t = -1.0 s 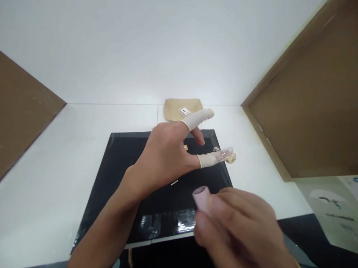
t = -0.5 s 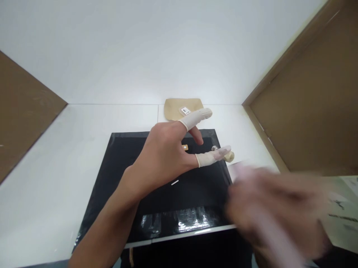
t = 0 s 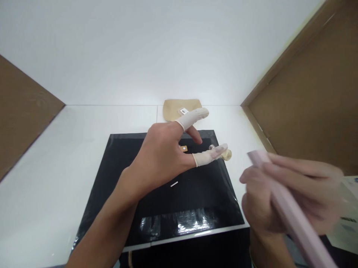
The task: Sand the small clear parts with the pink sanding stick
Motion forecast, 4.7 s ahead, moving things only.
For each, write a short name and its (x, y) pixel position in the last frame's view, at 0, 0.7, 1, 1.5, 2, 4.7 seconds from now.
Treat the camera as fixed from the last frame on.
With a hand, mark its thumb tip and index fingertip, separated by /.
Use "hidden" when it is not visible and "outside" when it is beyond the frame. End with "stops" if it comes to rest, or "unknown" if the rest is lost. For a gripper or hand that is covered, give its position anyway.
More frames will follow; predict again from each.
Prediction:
pink sanding stick: (290, 210) (253, 137) (247, 129) (257, 134) (262, 133) (246, 217)
small clear plastic part: (219, 151) (238, 202) (241, 212) (233, 206) (232, 205) (213, 160)
left hand: (217, 151)/(211, 117) (240, 202)/(241, 137) (244, 212)/(238, 146) (238, 208)/(237, 136) (235, 203)/(236, 132) (214, 158)/(212, 101)
right hand: (252, 166)/(252, 181) (235, 119)/(238, 120) (228, 115)/(231, 116) (235, 116)/(239, 118) (242, 115)/(247, 116) (216, 187)/(220, 177)

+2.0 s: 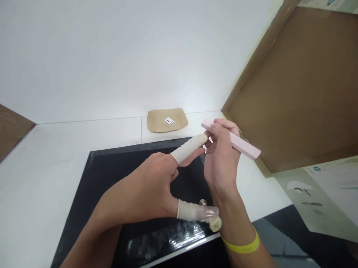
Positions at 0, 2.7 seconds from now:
pink sanding stick: (232, 139) (221, 222)
small clear plastic part: (209, 212) (191, 169)
left hand: (213, 209)/(210, 140) (193, 167)/(186, 114)
right hand: (213, 124)/(218, 125) (196, 196)/(198, 186)

